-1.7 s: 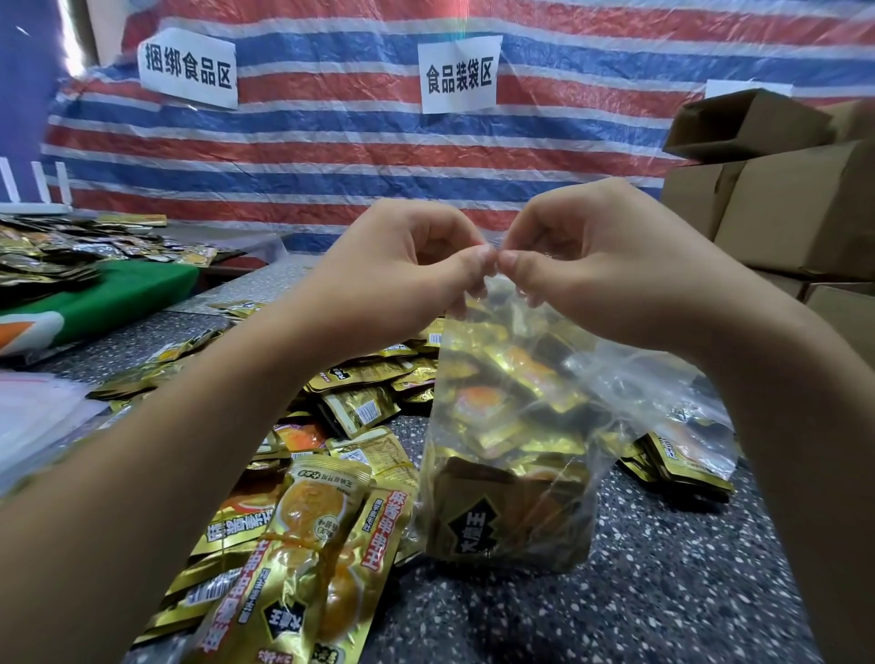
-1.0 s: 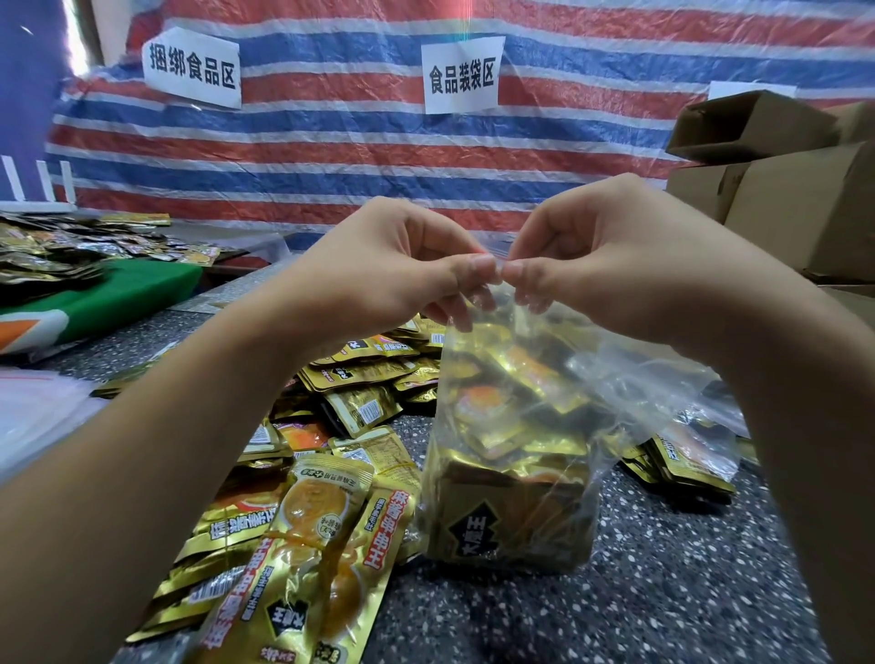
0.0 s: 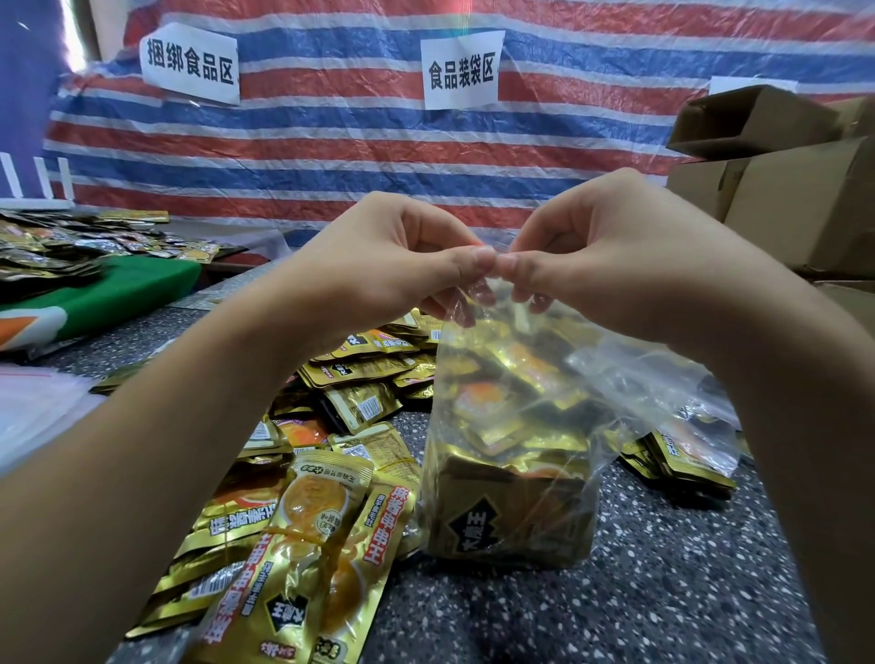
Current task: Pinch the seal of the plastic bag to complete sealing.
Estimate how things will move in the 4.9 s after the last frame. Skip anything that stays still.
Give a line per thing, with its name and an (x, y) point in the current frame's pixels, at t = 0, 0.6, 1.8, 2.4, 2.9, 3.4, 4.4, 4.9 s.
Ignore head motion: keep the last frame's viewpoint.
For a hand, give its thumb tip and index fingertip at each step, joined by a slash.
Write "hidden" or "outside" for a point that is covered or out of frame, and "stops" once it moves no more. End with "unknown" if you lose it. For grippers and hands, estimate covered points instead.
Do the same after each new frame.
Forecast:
clear zip bag filled with gold packets: (513, 429) (511, 429) (511, 428) (481, 369) (457, 345) (453, 351) (445, 390) (579, 248)
left hand: (495, 261)/(499, 279) (484, 257)/(487, 275) (492, 249)/(496, 283) (432, 184)/(447, 213) (384, 180)/(397, 212) (383, 184)/(397, 208) (438, 237)/(441, 257) (397, 217)/(409, 237)
right hand: (472, 251)/(503, 290) (487, 255)/(502, 286) (488, 243)/(507, 281) (535, 229)/(552, 264) (546, 246)/(570, 272) (542, 252)/(572, 273) (449, 377)/(451, 368) (580, 250)/(578, 258)

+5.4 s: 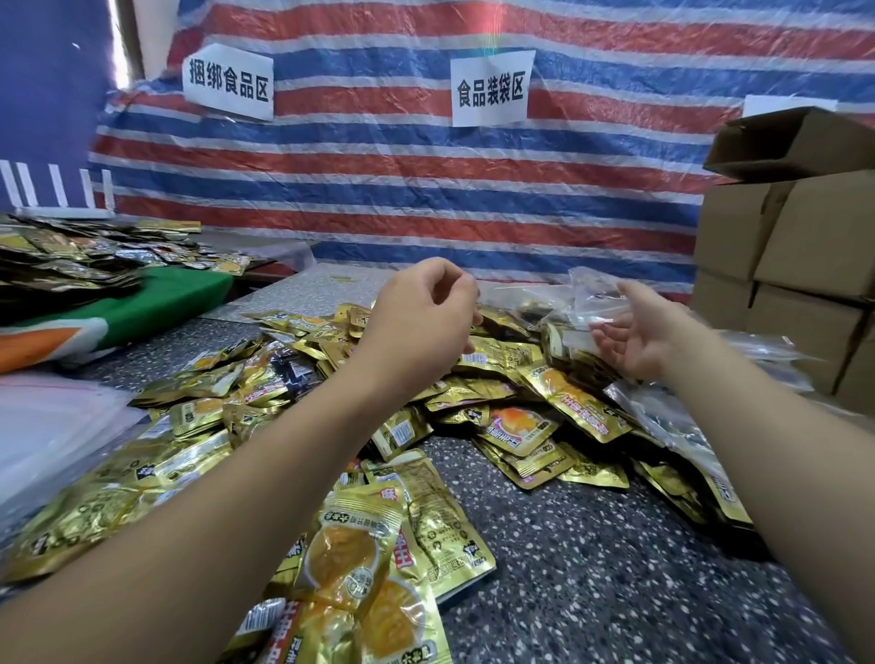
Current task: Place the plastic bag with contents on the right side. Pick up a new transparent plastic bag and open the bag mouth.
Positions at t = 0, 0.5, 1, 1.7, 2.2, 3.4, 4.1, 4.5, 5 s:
clear zip bag filled with gold packets: (596, 294) (627, 296) stops
clear zip bag: hidden hidden hidden hidden outside (411, 413) (539, 414) (541, 401) (552, 415)
left hand: (465, 269)/(477, 293) (470, 272)/(475, 325) (467, 318)/(460, 361) (124, 367)/(89, 366) (104, 416)/(69, 441) (535, 463)/(541, 465) (478, 396)/(496, 407) (502, 402)/(491, 418) (520, 421)/(500, 459)
right hand: (609, 286)/(586, 330) (563, 315)/(552, 329) (558, 335)/(557, 402) (506, 422)/(502, 461) (494, 435)/(494, 477) (545, 409)/(516, 448) (556, 392)/(545, 410) (520, 404)/(508, 419) (505, 416)/(500, 426)

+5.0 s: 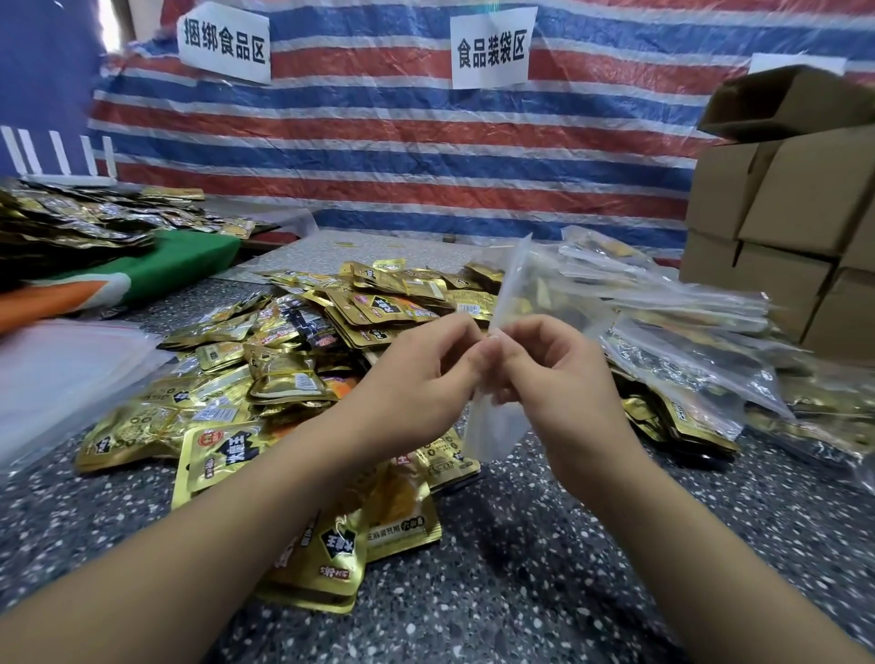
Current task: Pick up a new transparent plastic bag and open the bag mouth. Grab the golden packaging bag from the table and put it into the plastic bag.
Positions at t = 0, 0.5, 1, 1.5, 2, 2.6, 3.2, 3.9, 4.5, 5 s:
clear zip bag: (526, 335) (532, 344) (517, 343) (509, 374) (527, 373) (521, 357) (522, 346) (539, 406) (539, 412) (540, 433)
banded bundle of gold snack packets: (328, 537) (328, 537) (328, 537) (328, 537) (328, 537) (320, 518) (425, 492) (584, 259) (529, 324) (530, 378)
left hand: (499, 339)/(483, 373) (489, 379)/(471, 388) (467, 334)/(477, 365) (454, 348)/(496, 321) (508, 404)/(485, 400) (428, 329)/(424, 336) (425, 334)/(424, 341) (433, 359)/(448, 361) (455, 362)/(464, 359) (474, 364)/(476, 359)
right hand: (488, 339)/(484, 346) (482, 360)/(476, 369) (520, 333)/(531, 349) (545, 341)/(559, 367) (555, 329)/(557, 360) (333, 449)/(417, 482) (396, 447)/(435, 439) (614, 257)/(600, 233) (540, 347)/(527, 314) (541, 379)/(528, 381)

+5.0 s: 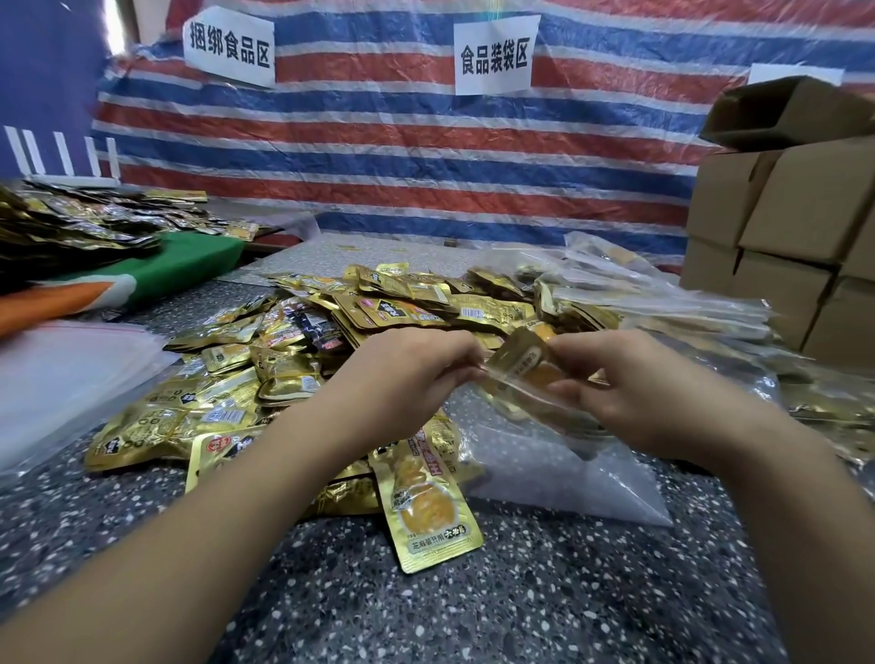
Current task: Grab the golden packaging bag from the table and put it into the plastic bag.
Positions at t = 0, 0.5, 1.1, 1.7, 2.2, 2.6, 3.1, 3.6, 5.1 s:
clear zip bag: (547, 438) (540, 434) (528, 404) (530, 383) (532, 403) (532, 405) (527, 407) (521, 406) (519, 402)
banded bundle of gold snack packets: (540, 383) (520, 406) (529, 450) (541, 449) (549, 448) (545, 452) (527, 452) stops
small bundle of gold snack packets: (421, 496) (421, 496) (421, 496) (421, 496) (400, 507) (364, 482) (336, 501) (318, 545) hidden
wide gold snack packet with red lettering: (219, 452) (219, 452) (219, 452) (219, 452) (219, 452) (219, 452) (219, 452) hidden (334, 538)
left hand: (481, 369)/(483, 364) (475, 358)/(476, 358) (472, 325)/(472, 325) (464, 345)/(467, 347) (464, 347)/(467, 348) (465, 350)/(468, 352) (463, 353)/(469, 358) (457, 351)/(463, 355) (452, 347)/(457, 354)
right hand: (547, 384)/(535, 386) (535, 387)/(529, 377) (549, 305)/(568, 355) (445, 443)/(446, 459) (455, 504)/(367, 450) (407, 482)/(361, 432) (339, 558)/(323, 444) (305, 491)/(310, 448) (346, 446)/(314, 412)

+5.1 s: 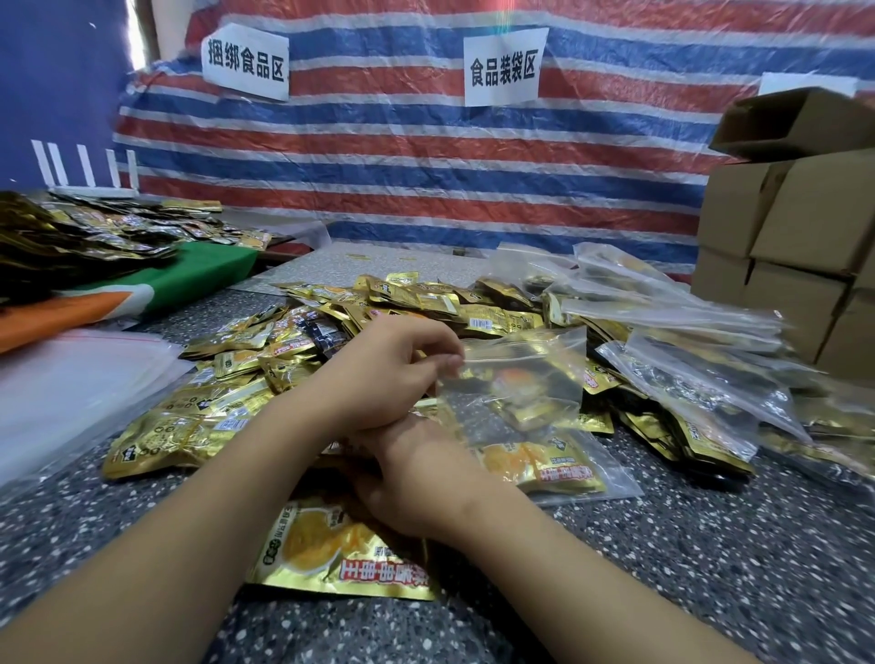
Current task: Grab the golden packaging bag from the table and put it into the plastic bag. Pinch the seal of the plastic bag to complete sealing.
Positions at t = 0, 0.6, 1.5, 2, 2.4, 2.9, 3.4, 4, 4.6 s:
clear zip bag: (526, 415) (513, 385) (535, 432) (546, 451) (546, 445) (536, 442) (541, 445) (539, 448) (562, 414)
banded bundle of gold snack packets: (530, 465) (529, 468) (527, 472) (537, 476) (536, 479) (534, 479) (535, 486) (537, 494) (559, 475)
small bundle of gold snack packets: hidden (429, 463) (679, 294) (630, 308) (605, 347) (571, 379) (567, 386) (533, 424) (565, 404)
wide gold snack packet with red lettering: (342, 548) (362, 546) stops
left hand: (460, 359)/(465, 366) (456, 356)/(463, 371) (491, 404)/(507, 407) (505, 423)/(522, 428) (501, 408)/(515, 414) (494, 382)/(500, 386) (490, 368)/(496, 353) (501, 370)/(517, 345) (511, 300)/(521, 286)
right hand: (355, 456)/(324, 421) (475, 472)/(476, 453) (669, 303)/(638, 281) (620, 339)/(607, 309) (590, 378)/(574, 355) (588, 406)/(553, 372) (581, 351)/(557, 367) (527, 393)/(548, 415) (589, 331)/(595, 354)

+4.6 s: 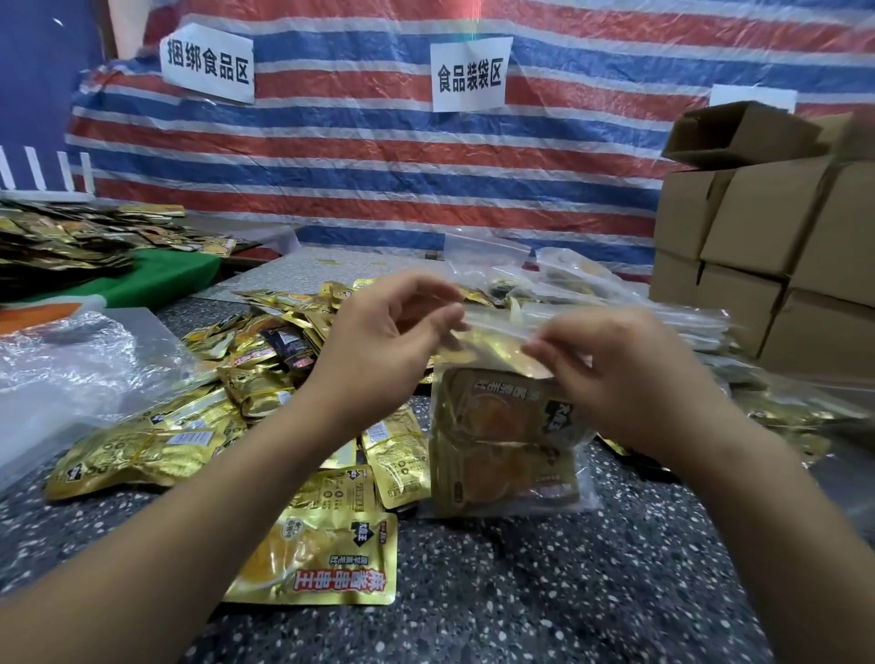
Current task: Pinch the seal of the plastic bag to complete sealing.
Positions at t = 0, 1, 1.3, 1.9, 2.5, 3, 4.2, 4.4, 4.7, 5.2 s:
clear zip bag: (509, 418) (502, 370) (503, 361) (500, 365) (505, 350) (492, 337) (433, 293) (426, 294) (425, 292) (434, 304)
banded bundle of gold snack packets: (506, 476) (497, 485) (507, 470) (501, 471) (495, 458) (478, 456) (417, 410) (405, 421) (409, 418) (428, 421)
small bundle of gold snack packets: (509, 408) (502, 431) (501, 411) (498, 415) (503, 410) (479, 406) (399, 357) (392, 362) (393, 358) (420, 372)
left hand: (459, 308)/(467, 295) (447, 227)/(456, 247) (474, 235)/(482, 251) (475, 235)/(481, 252) (490, 210)/(497, 226) (494, 189)/(504, 214) (373, 139)/(393, 173) (369, 138)/(392, 171) (372, 137)/(394, 166) (407, 156)/(421, 190)
right hand: (531, 337)/(541, 358) (495, 222)/(503, 208) (482, 234)/(483, 253) (481, 239)/(487, 252) (498, 215)/(504, 235) (497, 197)/(505, 218) (502, 233)/(538, 256) (496, 238)/(537, 259) (496, 237)/(528, 261) (466, 222)/(517, 272)

